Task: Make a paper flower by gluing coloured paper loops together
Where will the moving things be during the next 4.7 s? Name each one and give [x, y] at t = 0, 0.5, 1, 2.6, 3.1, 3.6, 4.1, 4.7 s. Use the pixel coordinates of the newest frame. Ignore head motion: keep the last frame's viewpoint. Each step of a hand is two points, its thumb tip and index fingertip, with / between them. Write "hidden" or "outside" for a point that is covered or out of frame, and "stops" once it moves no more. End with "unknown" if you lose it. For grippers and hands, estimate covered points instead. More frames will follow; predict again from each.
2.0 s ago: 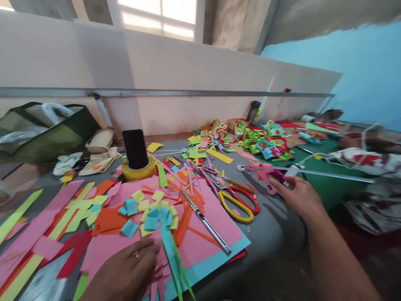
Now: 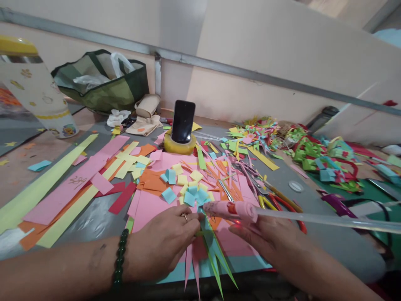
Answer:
pink hot glue gun: [239, 212] [243, 215] [305, 200] [339, 206] stops
small spiky green paper cutout: hidden hidden hidden [200, 226] [206, 228] [207, 210] [210, 195] [202, 198]
left hand: [192, 237]/[200, 244] [189, 238]/[197, 247] [188, 240]/[199, 246] [199, 231]/[199, 245] [203, 232]/[194, 248] [195, 215]/[194, 226] [188, 211]/[196, 211] [185, 220]/[196, 209]
right hand: [229, 221]/[212, 205] [235, 230]/[222, 225] [283, 212]/[275, 214] [325, 211]/[341, 222] [226, 248]/[222, 195] [211, 204]/[208, 198] [212, 186]/[209, 188] [206, 191]/[200, 192]

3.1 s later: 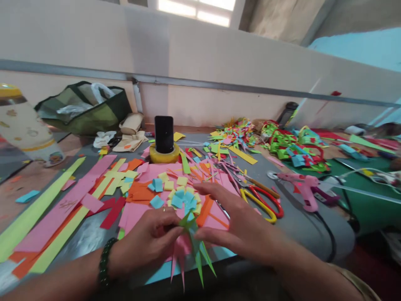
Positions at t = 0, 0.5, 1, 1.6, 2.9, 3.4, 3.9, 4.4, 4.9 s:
small spiky green paper cutout: [187, 222] [186, 207] [190, 194] [186, 198] [186, 198] [186, 195] [186, 196] [189, 199] [189, 199]
left hand: [185, 226]/[179, 242] [177, 213]/[178, 223] [172, 211]/[180, 210] [171, 221]/[181, 210] [174, 223]/[179, 203] [172, 223]/[177, 202] [171, 223]/[177, 202] [166, 220]/[179, 198] [145, 187]/[131, 202]
right hand: [200, 233]/[194, 190] [187, 200]/[186, 196] [190, 186]/[188, 188] [189, 191]/[184, 194] [195, 186]/[188, 190] [189, 197]/[183, 203] [189, 199]/[182, 203] [219, 165]/[214, 166] [238, 147]/[231, 163]

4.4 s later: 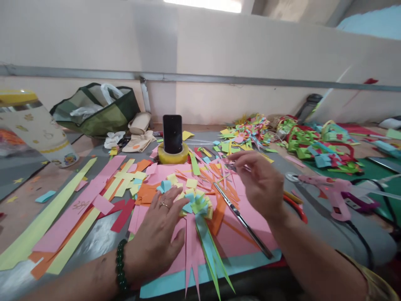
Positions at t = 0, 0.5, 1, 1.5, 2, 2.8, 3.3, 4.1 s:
left hand: [177, 226]/[190, 204] [154, 191]/[141, 207] [144, 173]/[139, 177] [136, 169]/[134, 172] [134, 166]/[133, 160] [146, 173]/[142, 171] [141, 170]/[140, 171] [135, 166]/[135, 165]
right hand: [235, 169]/[229, 171] [257, 148]/[249, 166] [240, 153]/[235, 160] [228, 158]/[227, 164] [227, 160]/[226, 164] [227, 192]/[234, 192] [224, 169]/[229, 174] [238, 156]/[236, 155]

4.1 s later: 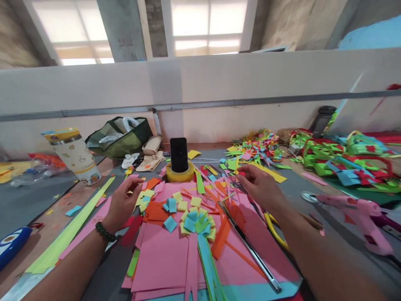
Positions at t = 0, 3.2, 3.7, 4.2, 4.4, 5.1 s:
left hand: [143, 185]/[144, 183] [196, 281]/[209, 268] [203, 269]/[197, 273] unknown
right hand: [237, 175]/[237, 174] [240, 173]/[239, 173] [235, 176]/[235, 179] [230, 178]/[232, 181] stops

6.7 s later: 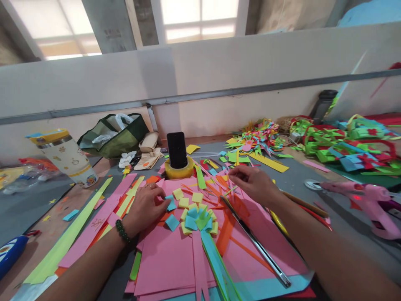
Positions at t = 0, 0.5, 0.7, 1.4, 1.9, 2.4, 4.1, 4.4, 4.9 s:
left hand: [170, 198]/[165, 201] [167, 195]/[164, 193] [171, 200]/[170, 186] [190, 196]/[187, 190] [200, 180]/[196, 187] [195, 184]/[189, 188] [227, 252]/[227, 268] [191, 174]/[191, 180] [199, 179]/[194, 180]
right hand: [230, 177]/[228, 179] [248, 163]/[246, 163] [253, 168]/[250, 172] [231, 180]/[226, 181] [226, 180]/[222, 179] [226, 179]/[230, 185] [245, 173]/[246, 178] [248, 168]/[248, 172] [252, 166]/[251, 172]

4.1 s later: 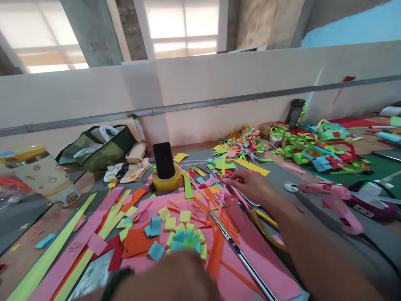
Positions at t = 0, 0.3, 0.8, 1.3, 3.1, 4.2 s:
yellow-handled scissors: [261, 221] [261, 221] [261, 221] [261, 221] [306, 263] hidden
small pink paper piece: hidden hidden [183, 185] [191, 189] [199, 200] [205, 206]
left hand: [207, 264]/[208, 282] [177, 183]/[178, 190] [186, 187]/[182, 189] [194, 192]/[189, 183] [205, 200]/[202, 201] [214, 212]/[208, 215]
right hand: [228, 179]/[230, 184] [230, 174]/[231, 178] [233, 172]/[233, 178] [224, 174]/[222, 179] outside/[270, 226] unknown

